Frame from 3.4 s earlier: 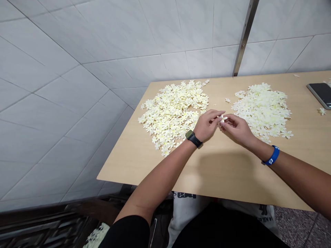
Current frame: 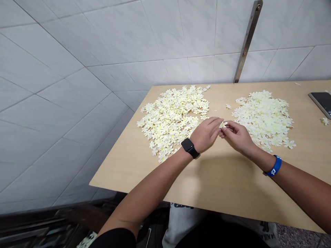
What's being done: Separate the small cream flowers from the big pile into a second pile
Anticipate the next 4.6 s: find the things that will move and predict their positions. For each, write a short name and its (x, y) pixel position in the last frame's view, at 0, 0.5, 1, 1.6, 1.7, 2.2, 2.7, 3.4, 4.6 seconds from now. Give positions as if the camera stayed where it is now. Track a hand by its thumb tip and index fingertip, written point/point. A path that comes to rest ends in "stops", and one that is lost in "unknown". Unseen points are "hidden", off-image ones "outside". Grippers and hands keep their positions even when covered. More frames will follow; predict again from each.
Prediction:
small stack of cream flowers: (223, 125) (222, 129) (221, 128) (218, 130) (219, 130) (218, 132) (218, 132) (217, 134) (217, 130)
left hand: (217, 128)/(223, 121) (220, 131)/(221, 132) (220, 133)/(217, 132) (217, 134)/(219, 133) (219, 133)/(221, 132) (221, 137)/(218, 135) (221, 132)/(220, 133) (220, 135)/(218, 136) (220, 129)/(217, 129)
right hand: (220, 128)/(220, 129) (220, 131)/(222, 138) (219, 131)/(219, 130) (219, 130)/(220, 131) (219, 130)/(220, 130) (218, 134)/(220, 135) (220, 132)/(220, 131) (219, 133)/(218, 135) (219, 131)/(218, 130)

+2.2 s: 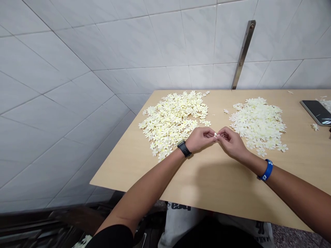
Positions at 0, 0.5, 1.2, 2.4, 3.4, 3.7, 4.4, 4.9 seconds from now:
left hand: (218, 140)/(216, 138) (219, 135)/(218, 136) (218, 138)/(216, 139) (218, 132)/(215, 132) (214, 136)/(216, 138) (219, 134)/(219, 141) (220, 136)/(219, 139) (220, 137)/(218, 137)

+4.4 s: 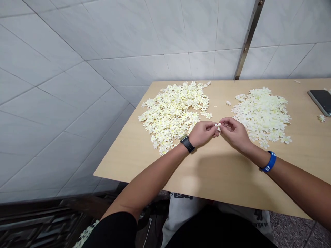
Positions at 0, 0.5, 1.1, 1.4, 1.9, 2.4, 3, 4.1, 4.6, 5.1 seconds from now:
left hand: (221, 128)/(220, 131) (222, 129)/(219, 129) (222, 129)/(219, 129) (222, 130)/(219, 131) (221, 128)/(218, 131) (223, 129)/(220, 131) (219, 126)/(217, 128) (220, 126)/(217, 127) (219, 124)/(214, 127) (221, 123)/(215, 125)

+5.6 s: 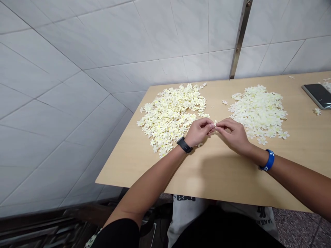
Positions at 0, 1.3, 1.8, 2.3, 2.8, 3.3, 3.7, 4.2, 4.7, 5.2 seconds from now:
left hand: (219, 124)/(214, 129) (220, 125)/(215, 130) (216, 125)/(214, 129) (209, 122)/(208, 125) (217, 125)/(214, 130) (219, 124)/(214, 130) (219, 125)/(214, 129) (219, 125)/(215, 129) (218, 125)/(216, 129) (217, 126)/(213, 130)
right hand: (216, 128)/(215, 128) (216, 128)/(218, 130) (218, 126)/(217, 129) (232, 119)/(231, 112) (216, 128)/(216, 129) stops

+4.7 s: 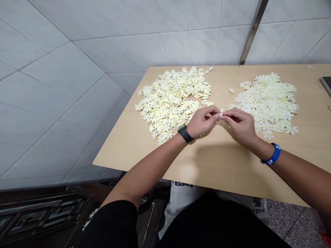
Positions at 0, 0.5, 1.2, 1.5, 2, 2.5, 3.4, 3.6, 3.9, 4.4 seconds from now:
small stack of cream flowers: (221, 112) (221, 113) (221, 114) (221, 115) (220, 116) (221, 115) (219, 114) (220, 114) (220, 114) (214, 109)
left hand: (224, 115)/(220, 119) (222, 116)/(217, 120) (223, 117)/(218, 121) (224, 117)/(218, 122) (218, 120)/(217, 122) (217, 119)/(216, 122) (219, 116)/(218, 120) (219, 116)/(218, 121) (219, 117)/(218, 121) (211, 113)/(211, 116)
right hand: (221, 117)/(220, 119) (220, 118)/(220, 120) (223, 116)/(222, 121) (221, 116)/(222, 121) (221, 117)/(221, 122) (223, 116)/(222, 120) (220, 118)/(219, 118) (221, 117)/(219, 119) (221, 117)/(220, 120) (238, 105)/(238, 102)

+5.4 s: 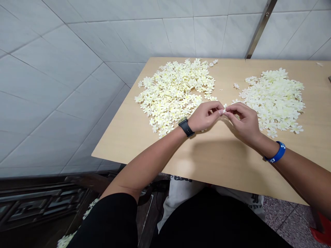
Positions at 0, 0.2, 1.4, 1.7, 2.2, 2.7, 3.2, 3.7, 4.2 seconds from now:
small stack of cream flowers: (224, 109) (224, 109) (226, 110) (220, 104) (225, 108) stops
left hand: (225, 111)/(223, 116) (224, 111)/(222, 116) (225, 113)/(223, 117) (217, 108)/(215, 112) (226, 111)/(223, 116) (230, 110)/(224, 115) stops
right hand: (224, 112)/(224, 114) (224, 112)/(225, 115) (230, 111)/(227, 115) (241, 105)/(238, 103) (224, 113)/(225, 114) stops

